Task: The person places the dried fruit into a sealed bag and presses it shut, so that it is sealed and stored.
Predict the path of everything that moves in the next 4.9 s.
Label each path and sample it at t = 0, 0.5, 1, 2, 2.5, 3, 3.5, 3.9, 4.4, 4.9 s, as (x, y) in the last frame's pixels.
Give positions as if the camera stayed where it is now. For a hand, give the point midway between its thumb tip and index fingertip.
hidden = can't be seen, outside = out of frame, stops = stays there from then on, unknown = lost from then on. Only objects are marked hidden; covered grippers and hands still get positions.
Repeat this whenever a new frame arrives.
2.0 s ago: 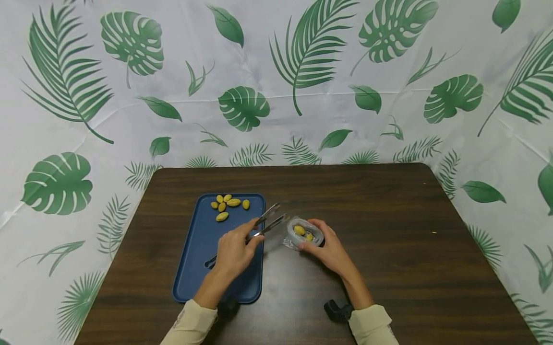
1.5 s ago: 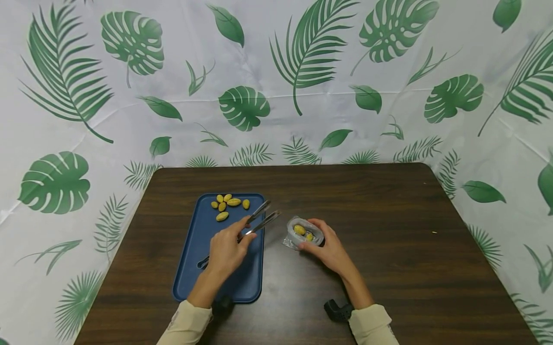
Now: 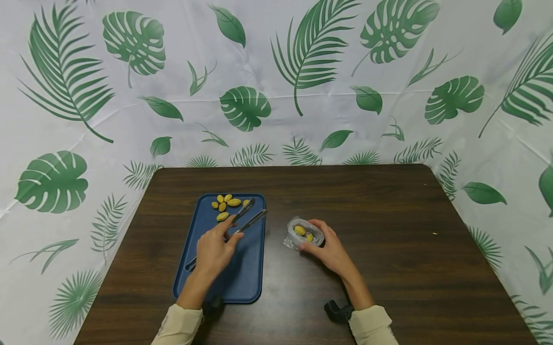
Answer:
metal tongs: (232, 228) (227, 228) (223, 229) (214, 230) (210, 231) (208, 233) stops
left hand: (242, 225) (238, 224) (233, 224) (225, 224) (221, 224) (215, 224) (213, 226) stops

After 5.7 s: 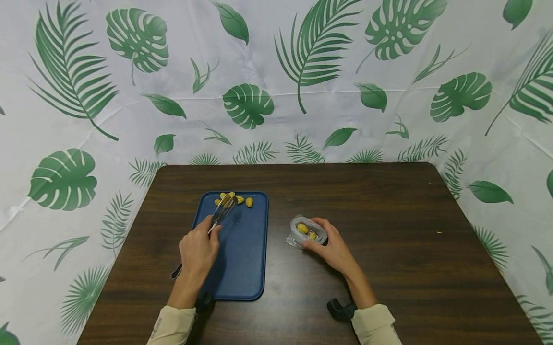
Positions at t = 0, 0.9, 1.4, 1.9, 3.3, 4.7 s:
metal tongs: (213, 226) (221, 228) (227, 228) (231, 229) (242, 230) (256, 230)
yellow oval dried fruit: (230, 202) (243, 205) (250, 207) (256, 209) (270, 212) (284, 214)
left hand: (220, 222) (230, 224) (235, 225) (240, 225) (252, 228) (265, 229)

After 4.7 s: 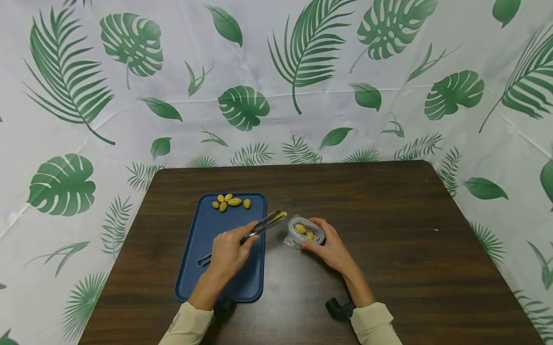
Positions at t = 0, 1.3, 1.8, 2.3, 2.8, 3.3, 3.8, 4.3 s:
metal tongs: (253, 231) (263, 233) (269, 232) (272, 232) (275, 231) stops
yellow oval dried fruit: (281, 215) (293, 218) (299, 219) (302, 219) (305, 218) (306, 218) (308, 218) (306, 232)
left hand: (262, 230) (274, 231) (280, 231) (282, 231) (285, 228) stops

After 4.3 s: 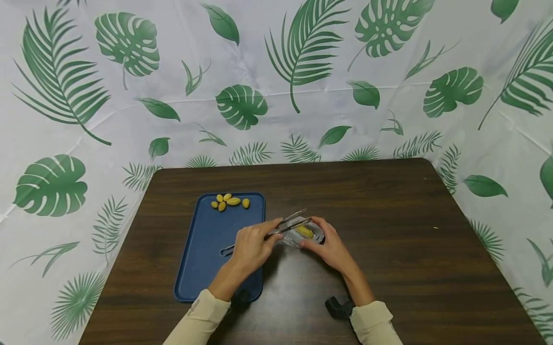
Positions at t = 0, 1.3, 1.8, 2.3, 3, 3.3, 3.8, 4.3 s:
metal tongs: (276, 229) (252, 227) (248, 226) (244, 225) (241, 225) (240, 223) (237, 222) (234, 222)
left hand: (286, 227) (263, 223) (258, 221) (254, 220) (251, 220) (249, 219) (246, 217) (243, 217)

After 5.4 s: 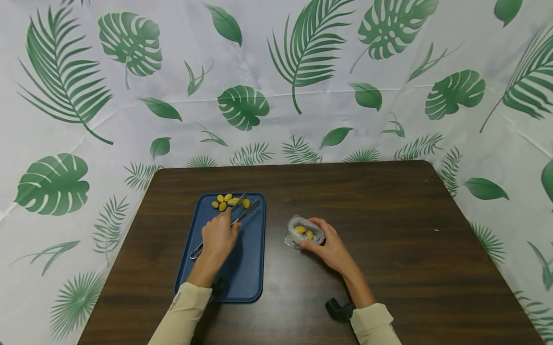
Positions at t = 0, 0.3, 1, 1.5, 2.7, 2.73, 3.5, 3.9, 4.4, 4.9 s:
metal tongs: (231, 221) (231, 223) (226, 224) (225, 222) (227, 218) (227, 218) (240, 222) (244, 224) (248, 224) (252, 225)
yellow oval dried fruit: (246, 203) (246, 203) (245, 205) (245, 203) (250, 196) (250, 196) (264, 200) (270, 202) (275, 204) (279, 206)
left hand: (239, 215) (238, 214) (234, 219) (234, 215) (237, 214) (237, 214) (250, 218) (254, 219) (258, 219) (262, 221)

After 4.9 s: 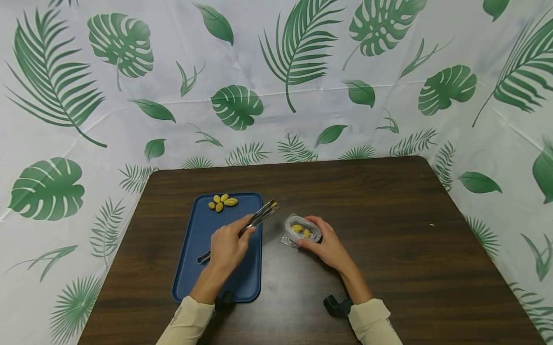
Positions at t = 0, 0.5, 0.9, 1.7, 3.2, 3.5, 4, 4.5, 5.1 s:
metal tongs: (248, 225) (252, 226) (257, 228) (265, 231) (260, 230) (256, 230) (247, 227) (240, 226) (231, 223)
yellow oval dried fruit: (275, 205) (280, 207) (285, 210) (293, 215) hidden hidden hidden hidden hidden
left hand: (258, 221) (264, 223) (268, 225) (276, 229) (272, 228) (267, 227) (259, 225) (252, 223) (242, 220)

